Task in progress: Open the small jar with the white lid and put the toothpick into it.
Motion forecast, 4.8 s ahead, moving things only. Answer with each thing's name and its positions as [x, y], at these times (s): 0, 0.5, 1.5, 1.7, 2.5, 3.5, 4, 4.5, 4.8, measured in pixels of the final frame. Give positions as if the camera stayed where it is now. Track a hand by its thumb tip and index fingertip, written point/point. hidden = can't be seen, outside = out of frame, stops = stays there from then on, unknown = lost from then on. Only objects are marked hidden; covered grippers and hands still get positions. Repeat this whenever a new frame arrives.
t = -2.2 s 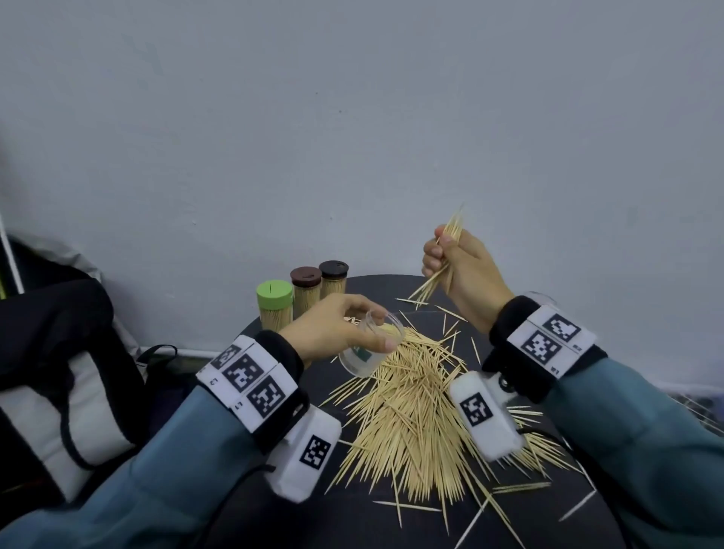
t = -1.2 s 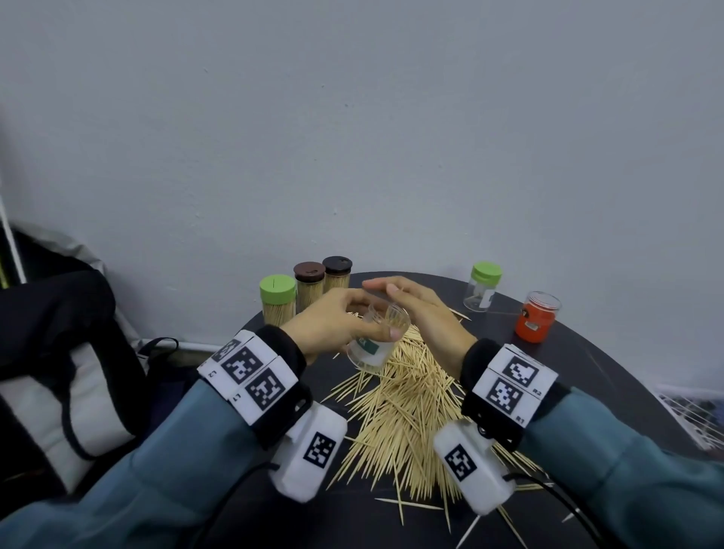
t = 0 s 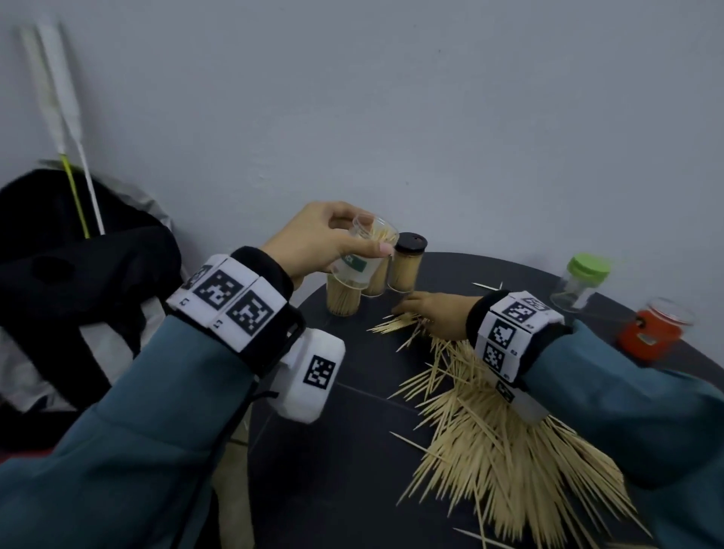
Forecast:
small clear jar with label: [363, 254] [362, 262] [415, 285] [415, 273] [452, 329] [453, 318] [449, 298] [425, 291] [396, 276]
bunch of toothpicks: [399, 324] [451, 362] [459, 349] [461, 323] [552, 216] [465, 296] hidden hidden hidden
left hand: [393, 244]/[380, 218] [387, 253]/[378, 228] [445, 278]/[435, 246] [443, 266]/[431, 234] [488, 330]/[477, 294] [489, 315]/[474, 281] [479, 291]/[466, 257] [451, 276]/[456, 232] [416, 254]/[421, 202]
right hand: [428, 319]/[389, 308] [453, 382]/[429, 343] [475, 355]/[465, 358] [464, 316]/[471, 350] [546, 192]/[546, 194] [501, 263]/[491, 254] [510, 313]/[522, 294] [491, 295]/[489, 281] [486, 301]/[485, 296]

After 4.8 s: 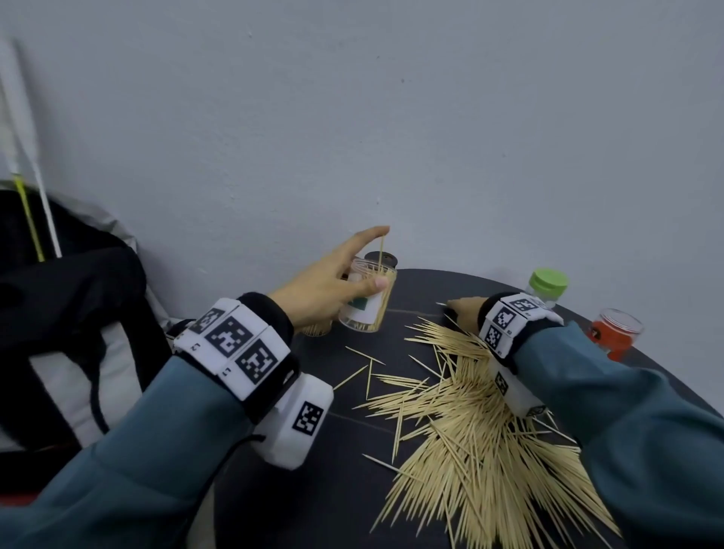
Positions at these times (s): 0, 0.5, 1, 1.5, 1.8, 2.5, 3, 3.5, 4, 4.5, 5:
small clear jar with label: [366, 297] [324, 308] [326, 310] [328, 324] [356, 322] [364, 343] [368, 345] [387, 360] [394, 356] [398, 355] [389, 351]
bunch of toothpicks: hidden hidden hidden hidden hidden [443, 371] [444, 323] [478, 258] [415, 321] hidden hidden
left hand: [385, 275]/[388, 224] [344, 285]/[351, 261] [347, 289]/[353, 250] [352, 304]/[351, 242] [381, 305]/[377, 237] [388, 328]/[385, 259] [395, 333]/[382, 293] [415, 349]/[403, 311] [421, 343]/[418, 310] [427, 343]/[422, 310] [419, 339]/[403, 300]
right hand: [456, 316]/[456, 311] [455, 334]/[439, 325] [432, 376]/[428, 344] [451, 380]/[427, 359] [457, 392]/[439, 368] [450, 375]/[443, 369] [446, 326]/[438, 331] [477, 236]/[464, 246] [419, 288]/[396, 291] [423, 306]/[395, 309] [436, 344]/[421, 317]

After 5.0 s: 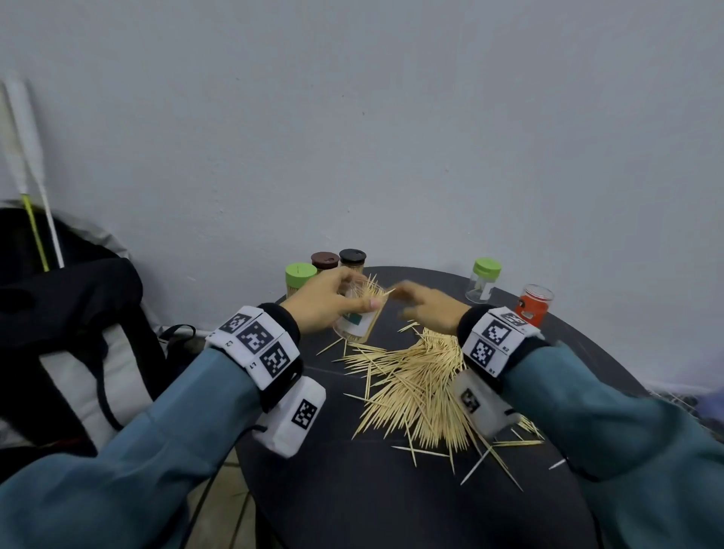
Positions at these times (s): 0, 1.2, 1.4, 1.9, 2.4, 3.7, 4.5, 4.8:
small clear jar with label: [360, 312] [360, 310] [362, 310] [366, 316] [375, 328] [400, 329] [385, 320] [390, 323]
bunch of toothpicks: hidden [398, 341] [407, 318] [444, 289] [440, 248] [412, 304] hidden hidden
left hand: [381, 299]/[369, 276] [380, 298]/[370, 275] [381, 297]/[371, 273] [387, 304]/[378, 280] [398, 320]/[391, 296] [420, 317]/[411, 292] [412, 326]/[404, 293] [419, 329]/[413, 296]
right hand: [397, 311]/[385, 294] [412, 344]/[409, 348] [408, 322]/[413, 343] [436, 289]/[426, 288] [436, 233]/[429, 230] [426, 260]/[406, 252] [400, 310]/[400, 305] [405, 310]/[404, 306]

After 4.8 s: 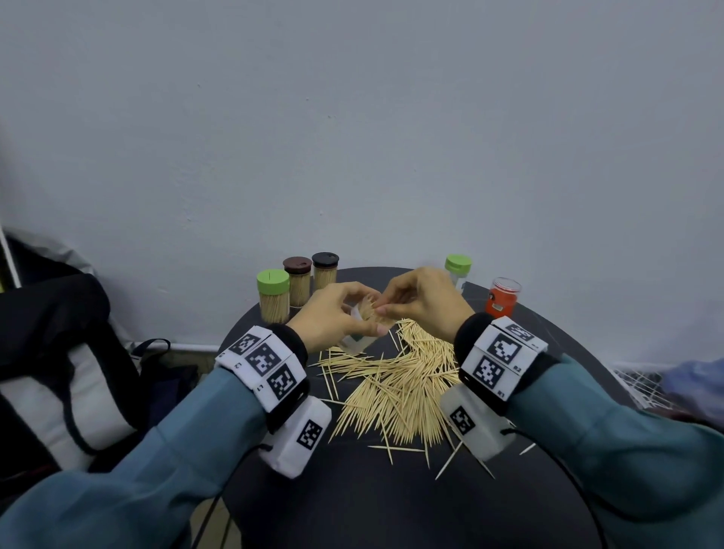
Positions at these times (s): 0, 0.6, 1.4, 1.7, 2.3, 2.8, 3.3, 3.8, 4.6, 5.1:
bunch of toothpicks: hidden hidden hidden hidden hidden hidden [402, 373] [395, 367] [430, 289] [434, 255]
left hand: [389, 329]/[384, 296] [385, 319]/[379, 287] [392, 323]/[385, 295] [391, 320]/[385, 292] [391, 324]/[386, 296] [384, 315]/[374, 283] [386, 314]/[378, 285] [386, 313]/[378, 283] [385, 310]/[377, 282] [395, 328]/[388, 301]
right hand: [375, 311]/[375, 307] [387, 298]/[387, 295] [380, 311]/[377, 306] [380, 304]/[377, 302] [377, 305]/[375, 302] [403, 311]/[394, 302] [404, 378]/[388, 360] [396, 365]/[386, 353] [425, 282]/[416, 288] [433, 236]/[425, 237]

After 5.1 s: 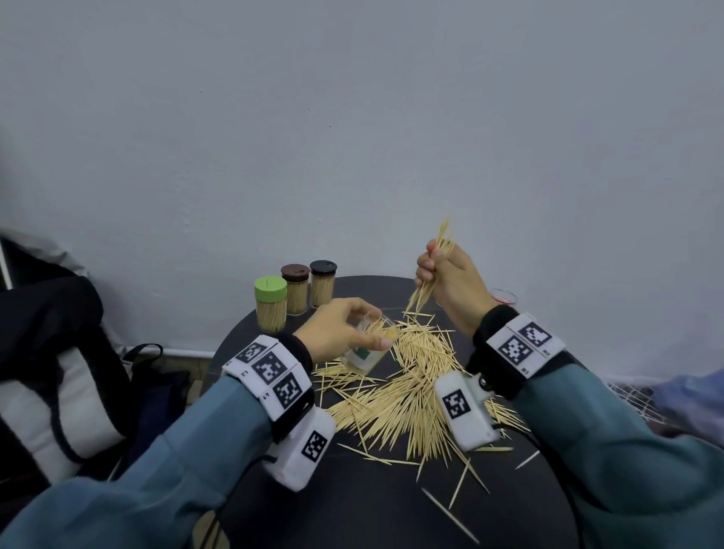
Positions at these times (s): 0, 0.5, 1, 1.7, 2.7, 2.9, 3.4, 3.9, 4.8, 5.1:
bunch of toothpicks: [433, 266] [394, 289] [387, 307] [381, 314] hidden hidden hidden hidden hidden hidden
single toothpick: [450, 515] [450, 515] [450, 515] [450, 515] [450, 515] [450, 515] outside [403, 476] hidden hidden
right hand: [432, 247]/[425, 249] [387, 285]/[375, 285] [390, 289]/[386, 288] [388, 285]/[377, 276] [384, 304]/[380, 302] [398, 311]/[393, 311] outside/[409, 543] [405, 474]/[396, 465] [398, 428]/[376, 381] [404, 412]/[385, 382]

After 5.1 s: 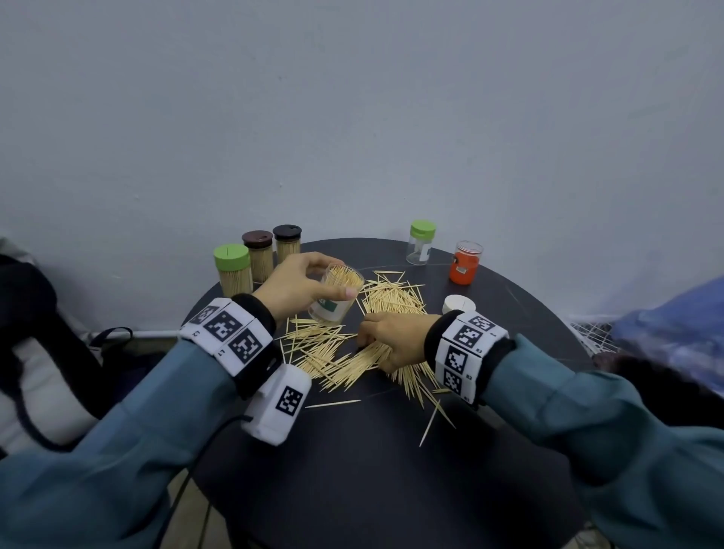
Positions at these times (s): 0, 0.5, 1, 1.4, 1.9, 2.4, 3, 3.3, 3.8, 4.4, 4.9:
small clear jar with label: [335, 297] [335, 297] [331, 289] [322, 275] [337, 296] [339, 295] [342, 300] [343, 302] [345, 306] [347, 303] [339, 296]
bunch of toothpicks: [361, 362] [359, 354] [366, 313] [381, 258] [364, 230] [356, 254] [358, 266] [361, 269] [359, 274] [358, 275] [350, 270]
left hand: [356, 289]/[346, 262] [356, 291]/[344, 264] [352, 283]/[340, 255] [341, 267]/[329, 238] [359, 282]/[346, 257] [359, 279]/[348, 252] [363, 287]/[355, 261] [364, 294]/[357, 267] [363, 291]/[352, 280] [365, 289]/[361, 276] [358, 277]/[350, 271]
right hand: [376, 365]/[356, 339] [371, 344]/[356, 333] [369, 317]/[362, 320] [379, 263]/[366, 262] [357, 216]/[350, 215] [347, 252]/[331, 253] [361, 232]/[342, 246] [357, 228]/[347, 239] [356, 233]/[334, 247] [357, 250]/[337, 250] [355, 259]/[343, 253]

